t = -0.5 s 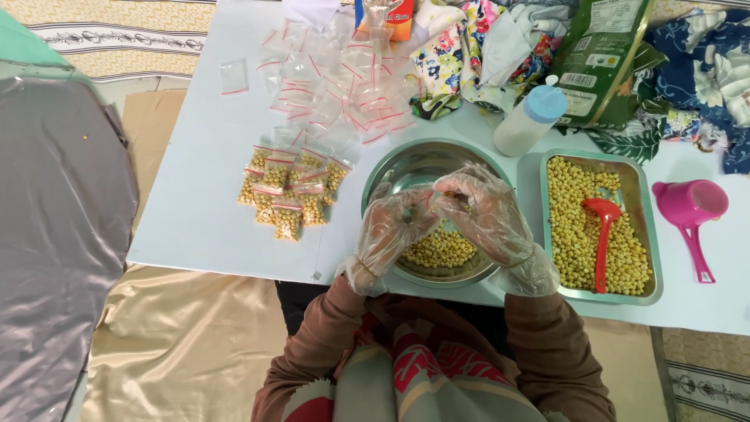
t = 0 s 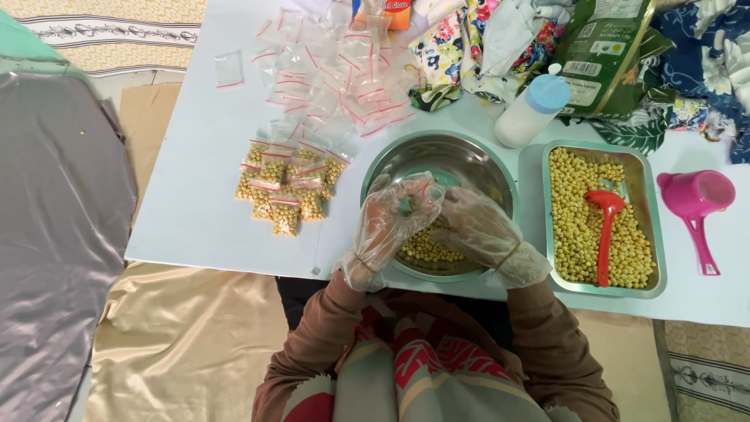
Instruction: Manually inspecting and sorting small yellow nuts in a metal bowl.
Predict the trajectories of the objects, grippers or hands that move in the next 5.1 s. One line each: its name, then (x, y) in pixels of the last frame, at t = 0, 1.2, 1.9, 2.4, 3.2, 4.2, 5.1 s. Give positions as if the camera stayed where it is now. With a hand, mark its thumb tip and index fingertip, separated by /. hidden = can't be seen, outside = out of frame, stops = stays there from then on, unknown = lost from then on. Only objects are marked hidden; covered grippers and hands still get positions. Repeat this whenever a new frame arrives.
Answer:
left hand: (438, 209)/(428, 180) (440, 206)/(430, 185) (442, 204)/(430, 179) (443, 204)/(432, 181) (437, 193)/(428, 176) (438, 201)/(424, 182) (443, 201)/(431, 177)
right hand: (420, 238)/(431, 208) (446, 205)/(433, 190) (440, 249)/(448, 223) (454, 214)/(449, 203) (438, 235)/(448, 201) (450, 198)/(440, 182) (436, 237)/(430, 226)

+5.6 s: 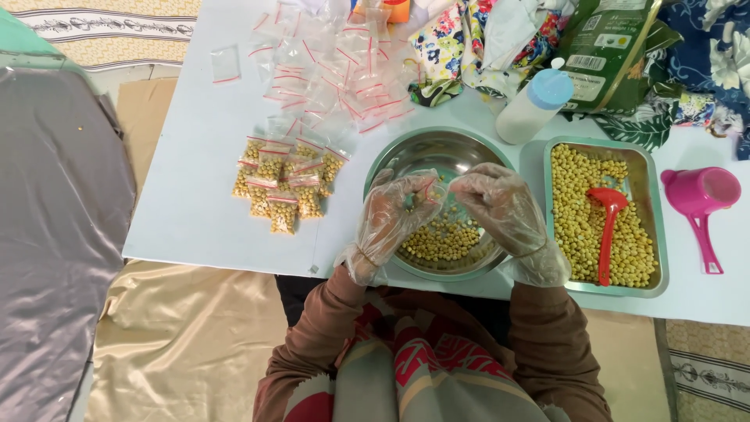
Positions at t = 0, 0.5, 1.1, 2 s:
left hand: (442, 193)/(435, 172) (440, 194)/(428, 176) (445, 208)/(430, 155) (450, 208)/(446, 179)
right hand: (445, 192)/(450, 183) (435, 191)/(433, 175) (446, 188)/(441, 179) (445, 191)/(449, 189)

